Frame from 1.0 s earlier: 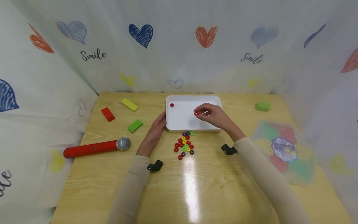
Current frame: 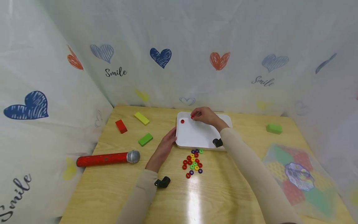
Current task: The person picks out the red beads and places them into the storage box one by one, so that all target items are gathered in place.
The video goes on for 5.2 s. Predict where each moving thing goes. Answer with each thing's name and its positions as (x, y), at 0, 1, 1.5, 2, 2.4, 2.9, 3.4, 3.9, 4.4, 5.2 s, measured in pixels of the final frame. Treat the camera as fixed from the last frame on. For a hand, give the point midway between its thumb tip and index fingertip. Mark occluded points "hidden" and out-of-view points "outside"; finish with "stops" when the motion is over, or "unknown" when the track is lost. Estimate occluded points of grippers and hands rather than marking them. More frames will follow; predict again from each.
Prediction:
red bead: (200, 165) (200, 165) (200, 165) (200, 165) (200, 165) (200, 165) (200, 165) (203, 160) (211, 137) (206, 118)
right hand: (190, 119) (188, 123) (193, 127) (192, 147) (194, 157) (200, 165) (198, 168) (201, 163) (209, 139) (204, 119)

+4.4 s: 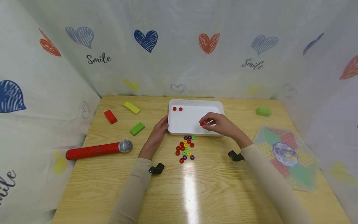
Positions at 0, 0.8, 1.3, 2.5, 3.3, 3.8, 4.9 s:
red bead: (202, 124) (196, 105) (190, 108) (189, 111) stops
red bead: (192, 145) (192, 145) (192, 145) (192, 145) (192, 145) (192, 147) (195, 135)
right hand: (201, 126) (195, 107) (189, 109) (188, 110) (190, 139) (191, 150) (193, 137)

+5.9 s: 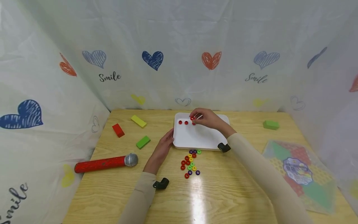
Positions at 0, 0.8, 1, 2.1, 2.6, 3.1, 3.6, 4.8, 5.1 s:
red bead: (194, 156) (194, 156) (194, 156) (194, 156) (194, 156) (194, 156) hidden (198, 144) (199, 136)
right hand: (190, 120) (188, 123) (188, 123) (194, 126) (192, 144) (191, 157) (191, 161) (196, 147) (197, 138)

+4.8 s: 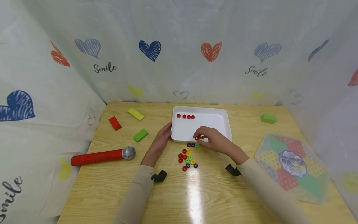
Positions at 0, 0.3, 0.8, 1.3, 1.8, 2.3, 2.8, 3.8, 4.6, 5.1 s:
red bead: (196, 138) (197, 130) (192, 121) (187, 117) stops
right hand: (195, 141) (195, 133) (190, 123) (184, 119) (184, 122) (184, 121) (189, 122) (181, 155) (181, 156) (180, 157)

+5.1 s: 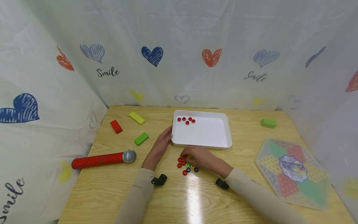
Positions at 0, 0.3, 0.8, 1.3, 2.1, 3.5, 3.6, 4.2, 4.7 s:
red bead: (185, 156) (186, 156) (189, 148) (196, 130) (199, 115) (198, 120) stops
right hand: (180, 160) (181, 160) (187, 149) (195, 132) (197, 117) (193, 123) (190, 126) (177, 158) (176, 163)

